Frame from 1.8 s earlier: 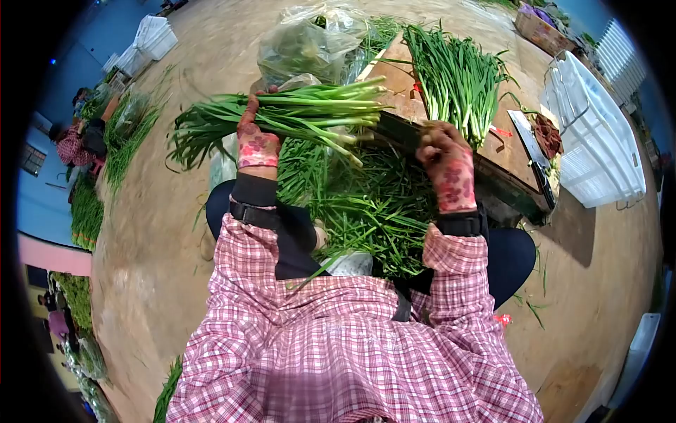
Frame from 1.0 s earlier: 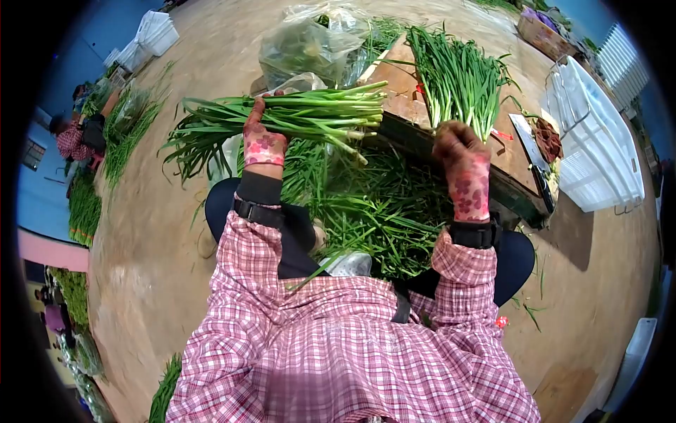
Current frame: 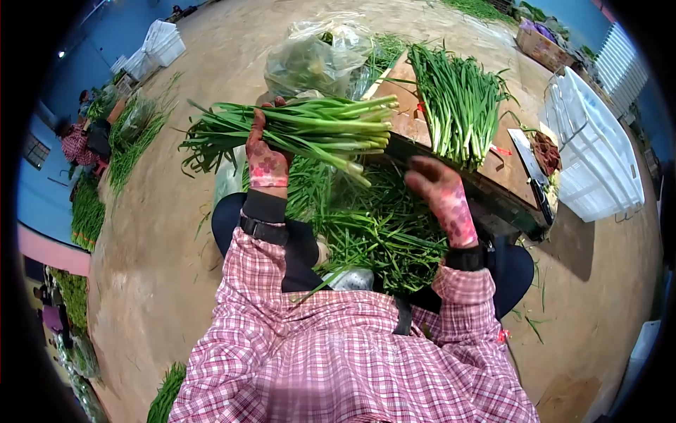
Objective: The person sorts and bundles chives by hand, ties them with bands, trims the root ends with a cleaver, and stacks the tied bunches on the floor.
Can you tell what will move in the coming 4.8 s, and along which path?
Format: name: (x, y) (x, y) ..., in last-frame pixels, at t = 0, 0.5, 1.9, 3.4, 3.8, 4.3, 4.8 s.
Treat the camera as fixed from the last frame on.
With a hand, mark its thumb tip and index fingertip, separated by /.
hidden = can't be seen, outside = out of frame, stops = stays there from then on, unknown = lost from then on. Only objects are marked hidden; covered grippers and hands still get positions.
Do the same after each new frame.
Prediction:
bunch of green chives: (294, 127) (287, 132) (289, 119) (371, 142) (358, 140) (351, 149) (354, 149)
left hand: (255, 110)/(265, 107) (254, 116)/(260, 105) (310, 115)/(318, 115) (381, 159)/(396, 163) (367, 153)/(381, 152) (355, 168)/(386, 154) (357, 168)/(387, 155)
right hand: (409, 175)/(413, 160) (390, 144)/(393, 131) (344, 203)/(371, 154) (403, 173)/(403, 175) (477, 171)/(471, 168) (383, 184)/(392, 181) (391, 188)/(392, 186)

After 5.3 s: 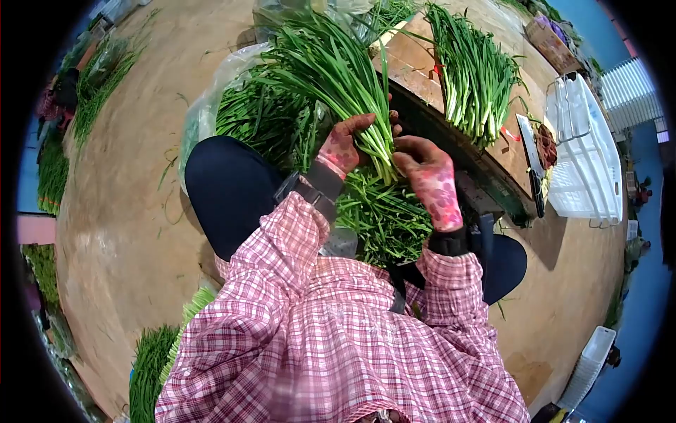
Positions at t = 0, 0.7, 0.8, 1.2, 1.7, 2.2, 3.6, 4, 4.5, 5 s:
bunch of green chives: (349, 93) (328, 88) (320, 85) (324, 75) (317, 73) (328, 77) (360, 59) (394, 96) (387, 103) (363, 90)
left hand: (371, 115)/(387, 100) (354, 101)/(365, 98) (343, 93)/(354, 88) (344, 90)/(357, 70) (332, 86)/(345, 60) (344, 92)/(356, 64) (407, 118)/(373, 116) (392, 118)/(422, 132) (389, 129)/(401, 133) (380, 117)/(386, 116)
right hand: (398, 155)/(399, 145) (400, 186)/(400, 181) (433, 198)/(435, 196) (420, 166)/(421, 166) (435, 160)/(436, 157) (389, 139)/(388, 143) (367, 149)/(370, 145) (407, 150)/(380, 154) (410, 128)/(411, 129) (503, 175)/(497, 171)

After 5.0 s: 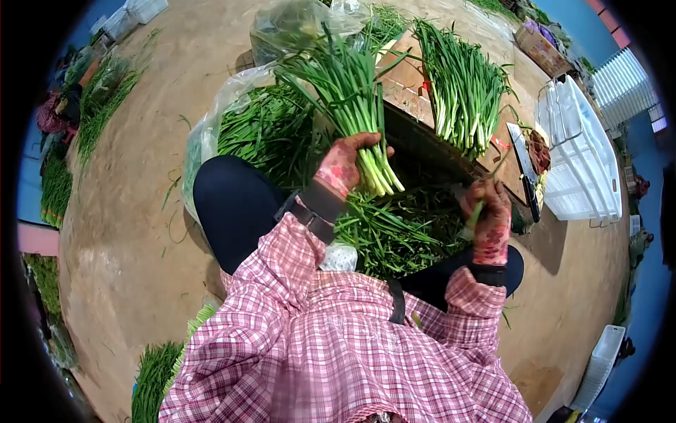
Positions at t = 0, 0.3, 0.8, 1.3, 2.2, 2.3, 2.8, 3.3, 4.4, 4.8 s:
bunch of green chives: (354, 111) (355, 113) (325, 106) (326, 115) (389, 116) (391, 116) (383, 115) (393, 89) (339, 80) (319, 77)
left hand: (370, 136)/(377, 135) (379, 148)/(389, 148) (372, 133)/(373, 127) (363, 129)/(366, 122) (391, 160)/(393, 178) (394, 158)/(396, 179) (369, 136)/(403, 141) (412, 134)/(412, 118) (375, 82)/(380, 81) (357, 81)/(367, 79)
right hand: (491, 184)/(485, 181) (396, 161)/(396, 162) (430, 154)/(414, 151) (386, 169)/(416, 133) (403, 169)/(399, 174) (403, 171)/(402, 180) (396, 188)/(395, 192) (417, 178)/(422, 157) (423, 147)/(423, 159) (426, 145)/(420, 144)

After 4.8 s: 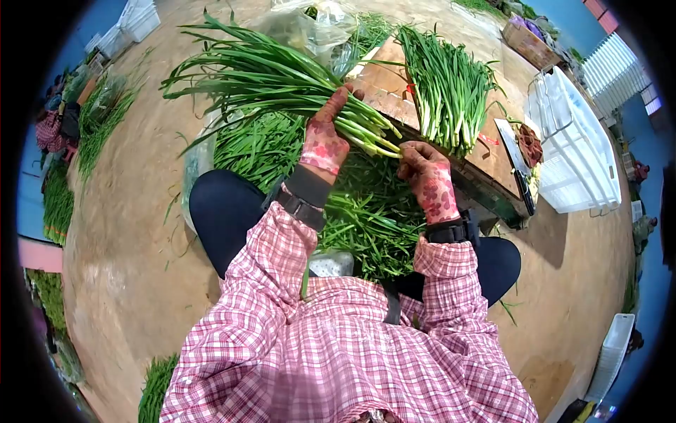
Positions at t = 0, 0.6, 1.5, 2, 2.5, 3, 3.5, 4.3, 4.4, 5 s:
bunch of green chives: (301, 90) (241, 93) (328, 148) (325, 119) (325, 126) (310, 143) (331, 98) (468, 84) (460, 78) (451, 85)
left hand: (337, 91)/(347, 88) (259, 76)/(267, 75) (361, 150)/(369, 148) (362, 128)/(371, 122) (360, 132)/(363, 131) (348, 163)/(346, 140) (377, 140)/(385, 135) (454, 75)/(455, 63) (475, 101)/(477, 85) (469, 124)/(468, 118)
right hand: (409, 148)/(403, 147) (457, 179)/(450, 179) (432, 182)/(426, 184) (418, 143)/(399, 138) (386, 182)/(391, 181) (374, 153)/(372, 151) (364, 181)/(373, 161) (465, 109)/(460, 110) (457, 109)/(452, 111) (438, 83)/(432, 76)

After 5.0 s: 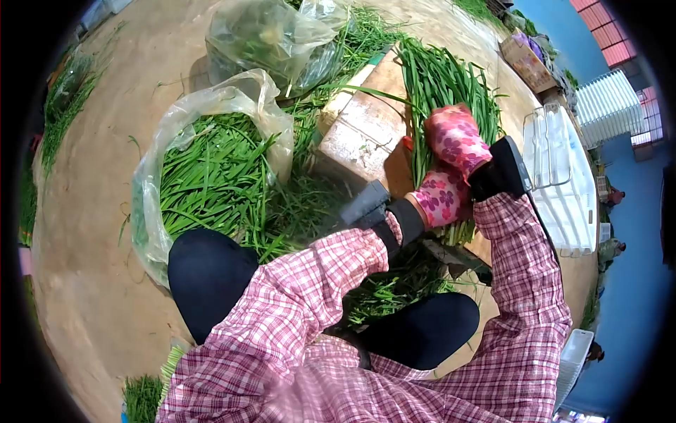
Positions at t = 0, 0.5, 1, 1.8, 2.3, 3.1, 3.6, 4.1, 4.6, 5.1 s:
bunch of green chives: (452, 132) (453, 136) (455, 135) (452, 111) stops
open clear plastic bag of chives: (211, 171) (211, 171) (211, 171) (211, 171) (211, 171) (211, 171) (211, 171) (208, 181) (165, 192) (165, 203)
red tying band: (482, 216) (482, 216) (482, 216) (482, 216) (482, 216) (491, 191) (497, 202) (502, 212) stops
left hand: (470, 209)/(469, 194) (479, 210)/(483, 171) (472, 209)/(480, 173) (481, 159)/(487, 150) (468, 203)/(479, 192) (447, 134)/(436, 130) (461, 149)/(457, 141) (154, 225)/(150, 195) (83, 234)/(85, 224) (88, 249)/(90, 243)
right hand: (440, 134)/(434, 122) (429, 121)/(429, 112) (430, 115)/(433, 106) (427, 271)/(425, 261) (395, 306)/(390, 291) (501, 178)/(496, 181) (504, 178)/(499, 173) (272, 220)/(269, 213) (134, 233)/(125, 226) (141, 245)/(138, 239)

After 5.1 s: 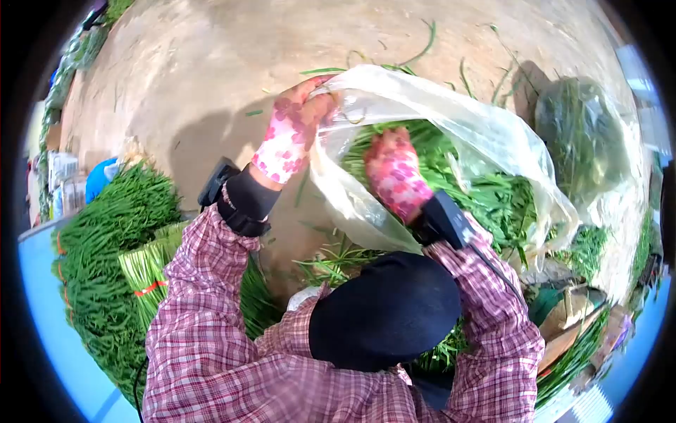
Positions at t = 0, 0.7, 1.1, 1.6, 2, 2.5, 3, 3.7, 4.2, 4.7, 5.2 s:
bunch of green chives: (396, 159) (402, 165) (444, 158) (449, 191) (547, 185) (647, 285) outside (573, 418) (584, 420) (601, 374) outside
open clear plastic bag of chives: (438, 164) (438, 165) (454, 171) stops
left hand: (335, 97)/(340, 86) (322, 85)/(325, 77) (437, 136)/(435, 115) (454, 155)/(469, 137) (430, 129)/(427, 112) (442, 187)/(450, 147) outside outside/(551, 421) outside/(584, 414) (608, 382)/(611, 373) outside
right hand: (373, 156)/(372, 140) (408, 162)/(408, 123) (432, 164)/(445, 109) (445, 186)/(445, 148) (601, 214)/(604, 183) unknown

